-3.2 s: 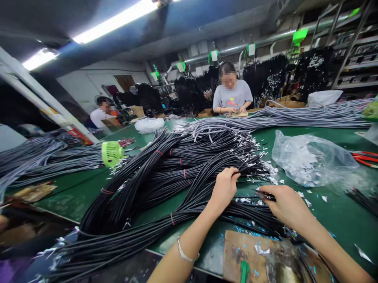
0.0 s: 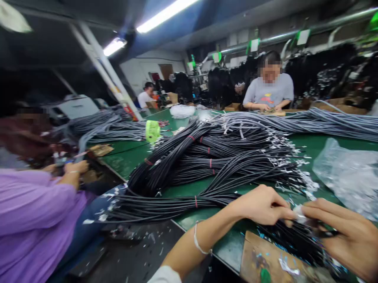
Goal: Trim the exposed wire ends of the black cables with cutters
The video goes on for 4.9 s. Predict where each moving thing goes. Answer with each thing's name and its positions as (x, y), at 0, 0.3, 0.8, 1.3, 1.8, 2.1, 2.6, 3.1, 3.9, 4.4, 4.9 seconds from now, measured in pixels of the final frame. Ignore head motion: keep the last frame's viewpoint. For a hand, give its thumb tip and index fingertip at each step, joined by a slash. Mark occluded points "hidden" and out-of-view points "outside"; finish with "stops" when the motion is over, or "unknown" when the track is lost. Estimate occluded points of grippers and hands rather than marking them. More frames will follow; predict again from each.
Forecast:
small dark wire cutters: (324, 229) (319, 220) (337, 217) (326, 210) (323, 214) (328, 218) (333, 223) (334, 223) (338, 226) (344, 216) (341, 214)
black cable with exposed wire ends: (291, 212) (286, 191) (291, 196) (293, 202) (291, 202) (288, 194) (289, 196) (289, 196) (290, 193) (295, 201) (296, 205)
left hand: (297, 217)/(293, 228) (288, 189)/(291, 200) (300, 202)/(293, 202) (309, 208)/(295, 208) (287, 196)/(292, 207) (284, 191)/(287, 204) (285, 193)/(291, 202) (285, 194)/(289, 203) (292, 195)/(294, 196) (297, 201)/(298, 205) (298, 204)/(302, 207)
right hand: (323, 224)/(299, 216) (328, 218)/(313, 215) (308, 203)/(309, 207) (304, 203)/(305, 206) (295, 205)/(306, 218) (307, 204)/(297, 192) (306, 205)/(292, 199) (305, 205)/(291, 200) (310, 207)/(302, 201) (311, 203)/(313, 207) (304, 205)/(310, 208)

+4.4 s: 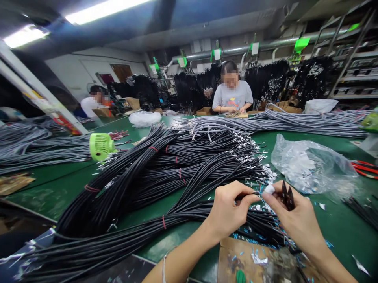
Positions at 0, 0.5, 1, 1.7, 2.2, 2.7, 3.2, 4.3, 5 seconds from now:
small dark wire cutters: (288, 198) (286, 196) (282, 192) (295, 199) (294, 199) (292, 206) (282, 200) (287, 209) (286, 197)
black cable with exposed wire ends: (255, 194) (255, 198) (256, 194) (255, 192) (255, 195) (255, 197) (246, 191) (252, 189) (255, 199)
left hand: (256, 194)/(257, 197) (256, 197)/(260, 198) (260, 195)/(260, 200) (258, 194)/(258, 199) (260, 196)/(256, 198) (260, 197)/(255, 200) (246, 191)/(245, 197) (248, 191)/(254, 199) (252, 196)/(255, 206)
right hand: (265, 193)/(268, 196) (261, 196)/(266, 197) (262, 194)/(264, 196) (268, 194)/(274, 202) (269, 194)/(270, 199) (268, 198)/(269, 202) (268, 190)/(262, 189) (266, 198)/(259, 195) (264, 194)/(265, 194)

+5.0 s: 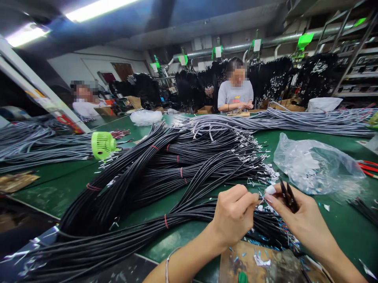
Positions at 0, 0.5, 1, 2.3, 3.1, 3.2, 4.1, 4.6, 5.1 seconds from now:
small dark wire cutters: (289, 199) (284, 193) hidden (283, 202) (284, 206) (278, 201) (282, 205) (328, 187) (296, 206)
left hand: (254, 197)/(258, 208) (261, 198)/(261, 204) (262, 196)/(259, 205) (261, 199)/(259, 205) (261, 198)/(261, 208) (259, 199)/(261, 212) (261, 203)/(261, 214) (256, 193)/(259, 209) (260, 195)/(260, 203)

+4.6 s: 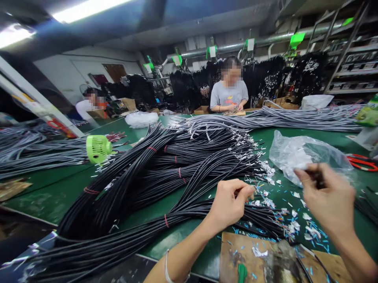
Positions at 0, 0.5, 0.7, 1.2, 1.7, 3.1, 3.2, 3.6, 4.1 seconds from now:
small dark wire cutters: (317, 178) (289, 197) (287, 199) (288, 197) (287, 197) (280, 204) (285, 200) (271, 192) (262, 208)
black cable with exposed wire ends: (251, 189) (254, 190) (253, 188) (254, 190) (253, 188) (251, 182) (252, 180) (239, 182) hidden
left hand: (252, 188)/(255, 203) (255, 190)/(256, 197) (255, 189)/(254, 195) (256, 190)/(255, 195) (255, 189)/(254, 195) (252, 185)/(261, 181) (251, 182)/(259, 180) (240, 190)/(241, 185) (225, 182)/(227, 178)
right hand: (293, 174)/(294, 177) (267, 190)/(268, 193) (265, 192)/(264, 195) (267, 190)/(270, 198) (266, 189)/(267, 193) (266, 196)/(263, 197) (270, 193)/(269, 194) (267, 192)/(260, 185) (267, 211)/(261, 211)

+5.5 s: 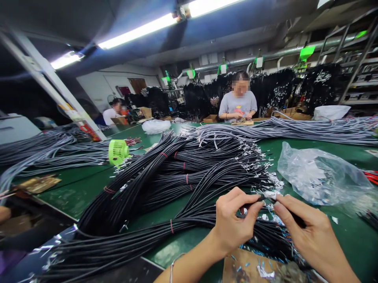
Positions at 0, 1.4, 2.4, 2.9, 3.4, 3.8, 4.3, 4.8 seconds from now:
small dark wire cutters: (294, 217) (300, 224) (299, 218) (300, 216) (298, 206) (290, 210) (288, 214) (275, 211)
black cable with exposed wire ends: (260, 197) (266, 216) (265, 207) (261, 204) (264, 209) (259, 206) (254, 202) (254, 201)
left hand: (260, 203)/(262, 199) (269, 208)/(256, 234) (272, 206)/(269, 224) (265, 207)/(264, 210) (277, 215)/(263, 218) (256, 202)/(258, 214) (248, 199)/(254, 208) (249, 199)/(254, 208)
right hand: (275, 206)/(268, 199) (283, 213)/(272, 217) (278, 207)/(276, 209) (275, 205)/(279, 214) (271, 205)/(274, 209) (265, 208)/(276, 220) (270, 205)/(262, 207) (270, 205)/(268, 220)

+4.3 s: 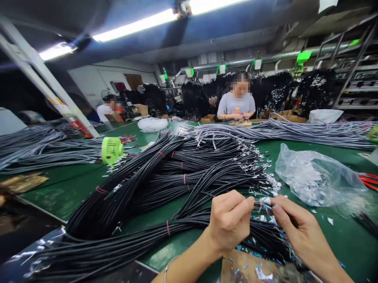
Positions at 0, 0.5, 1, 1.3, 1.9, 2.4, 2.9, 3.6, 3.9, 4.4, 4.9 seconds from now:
small dark wire cutters: (288, 216) (275, 213) (287, 216) (296, 222) (301, 210) (294, 214) (324, 190) (300, 217) (298, 211) (288, 207) (292, 220)
black cable with exposed wire ends: (255, 204) (254, 203) (257, 202) (258, 202) (266, 211) (264, 211) (258, 200) (262, 208) (265, 210) (258, 205) (256, 203)
left hand: (249, 201)/(255, 210) (250, 201)/(255, 210) (253, 202)/(259, 204) (256, 202)/(260, 213) (268, 214)/(268, 218) (268, 214)/(266, 221) (266, 200)/(260, 215) (264, 211)/(261, 217) (270, 215)/(265, 216) (258, 206)/(259, 210) (257, 204)/(257, 207)
right hand: (271, 208)/(262, 209) (270, 207)/(268, 222) (272, 205)/(270, 214) (275, 208)/(269, 206) (274, 204)/(279, 211) (270, 210)/(275, 218) (296, 190)/(298, 192) (273, 208)/(276, 216) (273, 206)/(277, 213) (272, 201)/(267, 195) (270, 208)/(259, 201)

